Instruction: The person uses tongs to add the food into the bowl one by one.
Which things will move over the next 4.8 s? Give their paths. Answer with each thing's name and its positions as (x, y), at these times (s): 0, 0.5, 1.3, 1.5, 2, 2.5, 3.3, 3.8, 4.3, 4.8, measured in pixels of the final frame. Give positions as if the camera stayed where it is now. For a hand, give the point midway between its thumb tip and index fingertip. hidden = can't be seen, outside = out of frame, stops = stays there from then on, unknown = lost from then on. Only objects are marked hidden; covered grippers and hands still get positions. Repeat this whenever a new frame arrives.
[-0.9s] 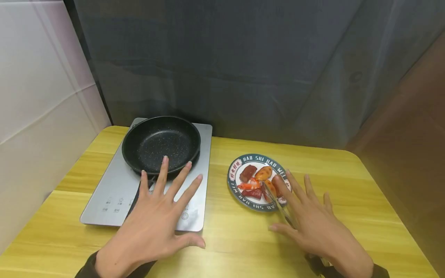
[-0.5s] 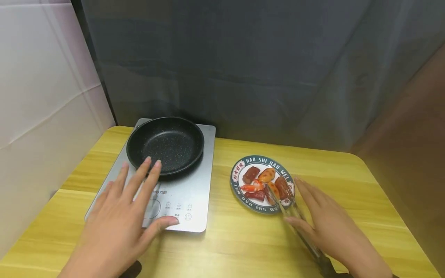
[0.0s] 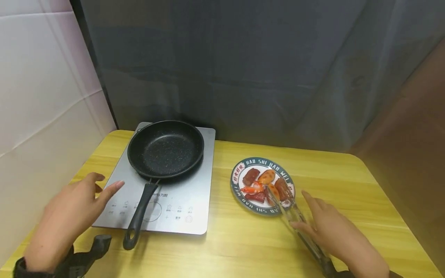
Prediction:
left hand: (119, 181) (147, 197) (155, 201) (155, 199) (157, 197) (158, 199) (156, 206) (160, 199) (168, 202) (165, 200)
right hand: (302, 207) (300, 220) (302, 226) (302, 225) (307, 225) (320, 219) (320, 214) (306, 218) (300, 227) (301, 231)

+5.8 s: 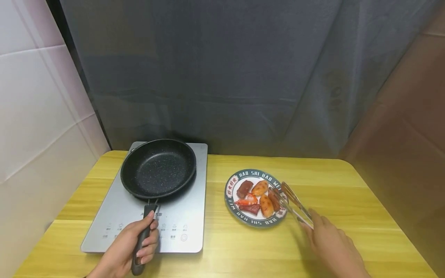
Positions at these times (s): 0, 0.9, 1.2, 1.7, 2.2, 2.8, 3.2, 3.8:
metal tongs: (298, 212) (293, 212) (293, 211) (294, 208) (293, 206) (281, 197) (257, 196) (221, 177)
red-brown chicken drumstick: (274, 199) (274, 199) (273, 196) (274, 193) (273, 191) (259, 183) (233, 181) (196, 165)
right hand: (312, 217) (304, 220) (302, 219) (304, 222) (308, 220) (293, 208) (270, 207) (237, 191)

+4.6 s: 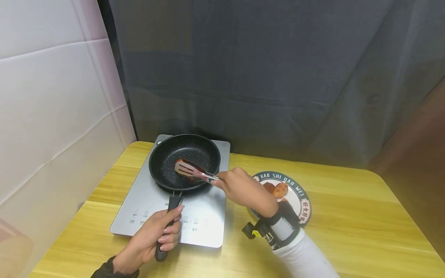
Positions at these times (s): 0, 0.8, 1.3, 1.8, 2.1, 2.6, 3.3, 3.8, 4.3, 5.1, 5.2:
metal tongs: (205, 175) (197, 178) (197, 178) (199, 177) (199, 176) (199, 179) (228, 180) (261, 190) (287, 202) (315, 223) (315, 223)
red-brown chicken drumstick: (184, 169) (179, 176) (181, 178) stops
right hand: (222, 186) (215, 187) (216, 186) (219, 186) (218, 184) (218, 186) (244, 189) (270, 196) (300, 214) (329, 236) (329, 237)

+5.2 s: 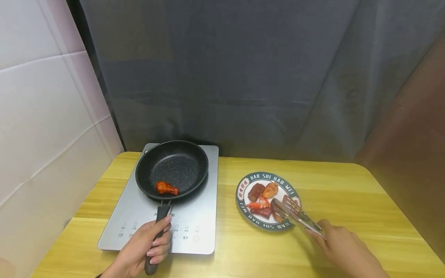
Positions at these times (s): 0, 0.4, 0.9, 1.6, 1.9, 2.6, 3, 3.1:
metal tongs: (305, 220) (302, 219) (301, 220) (301, 220) (299, 216) (255, 193) (227, 182) hidden
orange grilled chicken wing: (278, 213) (278, 213) (278, 213) (278, 207) (273, 201) (225, 178) (196, 172) hidden
right hand: (318, 233) (316, 234) (313, 234) (317, 235) (316, 230) (271, 203) (246, 194) unknown

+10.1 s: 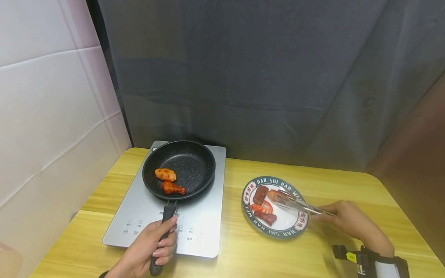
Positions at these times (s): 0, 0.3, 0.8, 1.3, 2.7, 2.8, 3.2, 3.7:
metal tongs: (305, 206) (302, 205) (297, 198) (288, 195) (211, 177) (209, 177) (206, 176) hidden
orange grilled chicken wing: (276, 196) (276, 196) (274, 186) (264, 183) (188, 175) (187, 176) (186, 179) hidden
right hand: (319, 216) (318, 216) (315, 208) (304, 202) (228, 183) (225, 181) (225, 181) unknown

